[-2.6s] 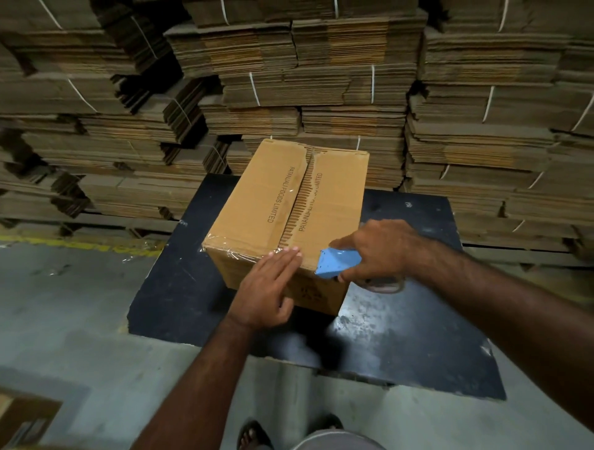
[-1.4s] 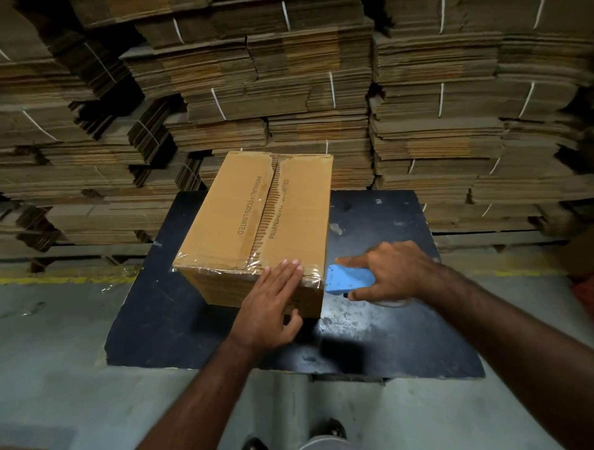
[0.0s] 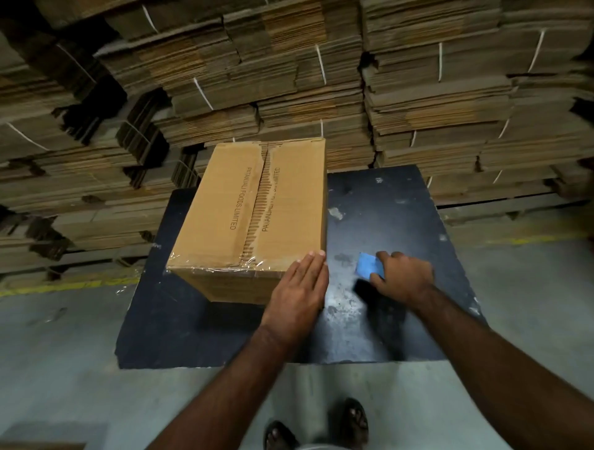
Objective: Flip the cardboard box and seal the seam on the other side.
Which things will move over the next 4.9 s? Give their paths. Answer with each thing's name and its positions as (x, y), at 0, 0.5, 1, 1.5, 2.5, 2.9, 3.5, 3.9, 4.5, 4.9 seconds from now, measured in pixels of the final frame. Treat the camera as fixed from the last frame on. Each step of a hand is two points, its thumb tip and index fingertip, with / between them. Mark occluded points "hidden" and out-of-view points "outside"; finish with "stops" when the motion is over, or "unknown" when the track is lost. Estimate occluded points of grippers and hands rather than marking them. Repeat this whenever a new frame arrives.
blue tape dispenser: (376, 271) (374, 285) (385, 296) stops
left hand: (306, 297)/(322, 263) (296, 306)/(309, 262) (152, 267)/(161, 277) (166, 267)/(166, 273) (149, 249)/(168, 239) (182, 266)/(185, 237) (197, 273)/(202, 246) (217, 272)/(227, 252) (243, 271)/(254, 247) (260, 267)/(261, 246)
right hand: (374, 275)/(380, 258) (370, 302)/(381, 281) (196, 261)/(199, 249) (167, 264)/(179, 260) (170, 267)/(184, 251) (206, 268)/(210, 246) (223, 273)/(229, 246) (229, 262)/(248, 241) (264, 266)/(268, 244) (280, 259)/(288, 238)

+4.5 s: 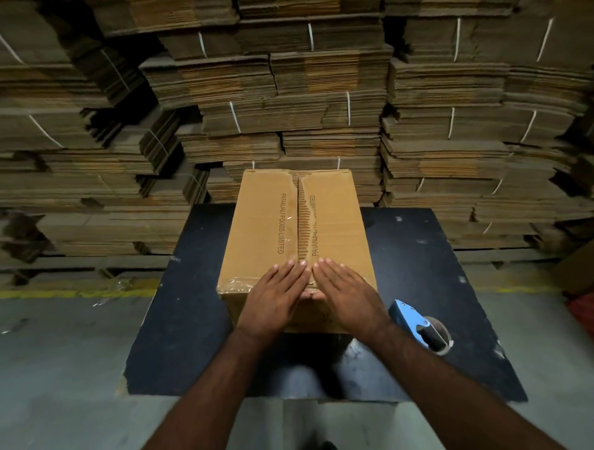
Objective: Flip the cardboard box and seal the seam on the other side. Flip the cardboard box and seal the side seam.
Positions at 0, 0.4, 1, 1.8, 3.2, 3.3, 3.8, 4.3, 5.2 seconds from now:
brown cardboard box: (298, 243) (298, 243) (298, 243) (298, 243) (298, 243) (298, 243) (298, 243) (298, 243) (293, 270)
left hand: (297, 295)/(306, 271) (316, 292)/(313, 271) (326, 297)/(332, 269) (347, 308)/(370, 277) (337, 303)/(348, 251) (337, 305)/(346, 253) (289, 293)/(285, 267) (233, 291)/(228, 260) (231, 256)/(227, 260)
right hand: (320, 292)/(320, 270) (341, 286)/(342, 266) (360, 295)/(358, 263) (372, 329)/(385, 286) (365, 283)/(383, 267) (361, 281)/(373, 270) (336, 290)/(344, 268) (335, 289)/(346, 265) (343, 260)/(367, 245)

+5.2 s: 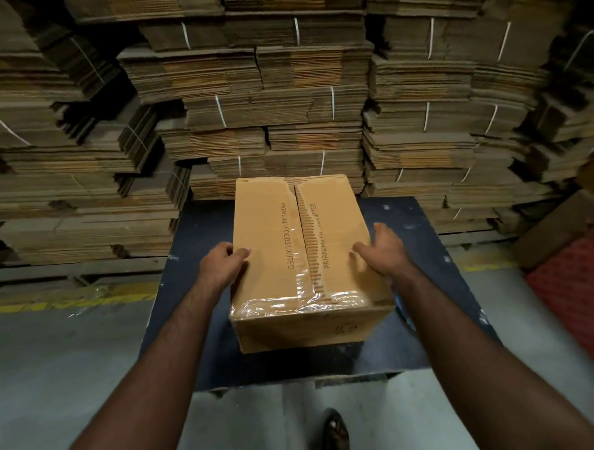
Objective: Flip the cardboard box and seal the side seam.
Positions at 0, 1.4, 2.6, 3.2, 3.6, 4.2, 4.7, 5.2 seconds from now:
brown cardboard box: (304, 258) (293, 263) (307, 257) (313, 242) (316, 244) (317, 248) (311, 244) (311, 239)
left hand: (247, 247)/(240, 252) (278, 265)/(225, 268) (262, 302)/(248, 276) (285, 287)/(270, 260) (285, 293)/(276, 272) (308, 313)/(319, 267) (329, 301)/(331, 265) (332, 300)/(328, 256)
right hand: (354, 245)/(373, 230) (275, 203)/(285, 186) (366, 287)/(379, 262) (360, 275)/(371, 246) (368, 282)/(373, 253) (374, 282)/(364, 263) (370, 283)/(363, 263) (402, 270)/(404, 261)

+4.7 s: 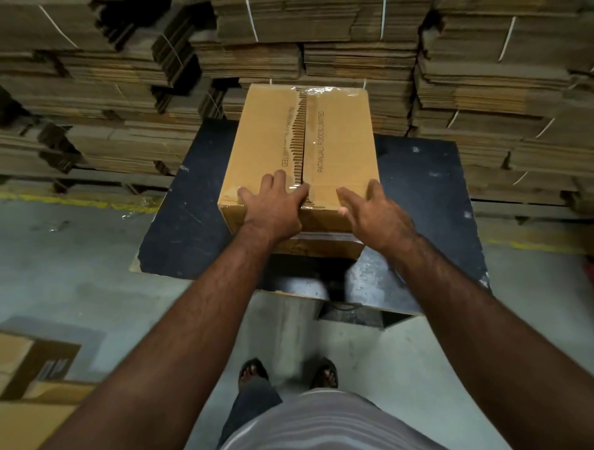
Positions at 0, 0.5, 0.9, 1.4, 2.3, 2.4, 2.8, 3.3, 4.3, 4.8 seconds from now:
blue tape dispenser: (413, 253) (413, 253) (409, 249) (430, 194) (267, 161) (267, 154) (270, 148) (273, 151) (280, 171) (267, 175)
left hand: (296, 218)/(306, 184) (299, 218)/(305, 173) (299, 222)/(301, 178) (306, 202)/(298, 163) (253, 131)/(257, 143) (252, 127)/(255, 141) (244, 131)/(246, 133) (233, 142)/(233, 142) (210, 171)/(205, 175) (204, 178)/(202, 181)
right hand: (342, 208)/(342, 188) (380, 200)/(391, 194) (396, 267)/(416, 255) (427, 209)/(448, 179) (257, 190)/(276, 142) (261, 183)/(276, 140) (267, 171)/(272, 121) (273, 172)/(267, 121) (279, 190)/(273, 149) (249, 188)/(257, 159)

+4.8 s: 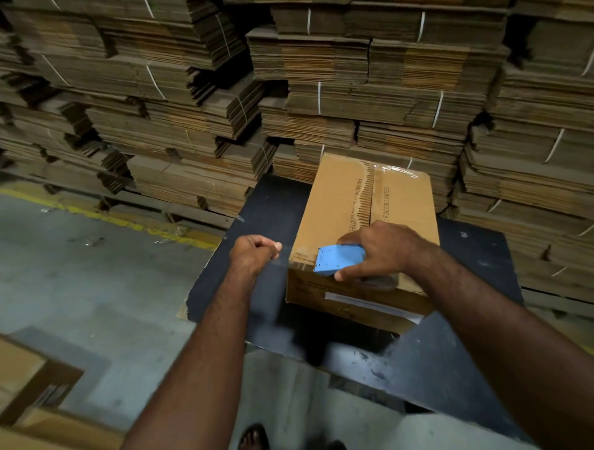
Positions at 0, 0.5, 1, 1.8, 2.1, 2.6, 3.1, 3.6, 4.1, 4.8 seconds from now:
blue tape dispenser: (351, 262) (345, 262) (344, 263) (389, 267) (385, 269) (376, 265) (406, 272) (447, 283) (441, 287) (477, 303)
left hand: (280, 246)/(278, 249) (264, 262)/(267, 244) (299, 282)/(307, 247) (300, 264)/(307, 247) (322, 288)/(327, 250) (312, 283)/(324, 251) (342, 289)/(347, 255) (348, 300)/(362, 266) (370, 316)/(388, 274) (410, 327)/(422, 284)
right hand: (334, 272)/(337, 239) (330, 273)/(335, 246) (331, 273)/(328, 237) (377, 276)/(365, 245) (373, 277)/(362, 249) (366, 273)/(358, 246) (391, 280)/(382, 254) (435, 289)/(421, 260) (429, 293)/(415, 263) (476, 319)/(452, 277)

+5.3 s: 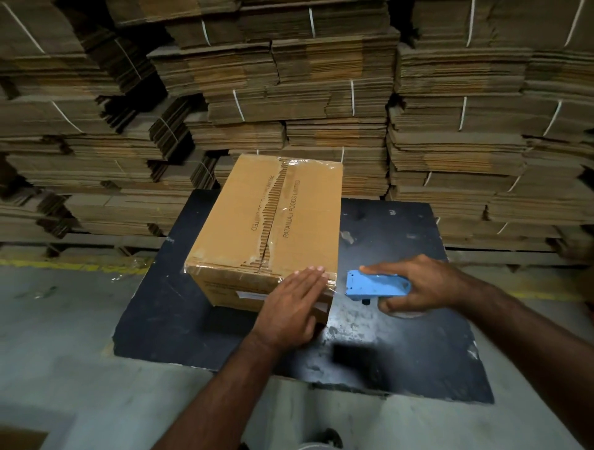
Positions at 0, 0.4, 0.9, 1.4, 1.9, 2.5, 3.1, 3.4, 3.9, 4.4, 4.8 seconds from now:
blue tape dispenser: (382, 288) (374, 289) (376, 295) (383, 309) (382, 320) (370, 326) stops
left hand: (308, 323)/(322, 277) (326, 317)/(334, 280) (323, 314)/(336, 274) (312, 325)/(327, 287) (326, 315)/(341, 275) (170, 260)/(176, 275) (180, 268)/(179, 270) (188, 261)/(187, 267) (173, 250)/(194, 247) (163, 239)/(199, 247) (194, 274)/(200, 247)
right hand: (378, 301)/(362, 264) (374, 306)/(359, 267) (375, 310)/(361, 278) (379, 322)/(396, 301) (368, 339)/(387, 310) (215, 243)/(223, 231) (188, 258)/(203, 237) (190, 263)/(206, 239) (195, 268)/(209, 240) (195, 271)/(206, 238) (215, 271)/(229, 249)

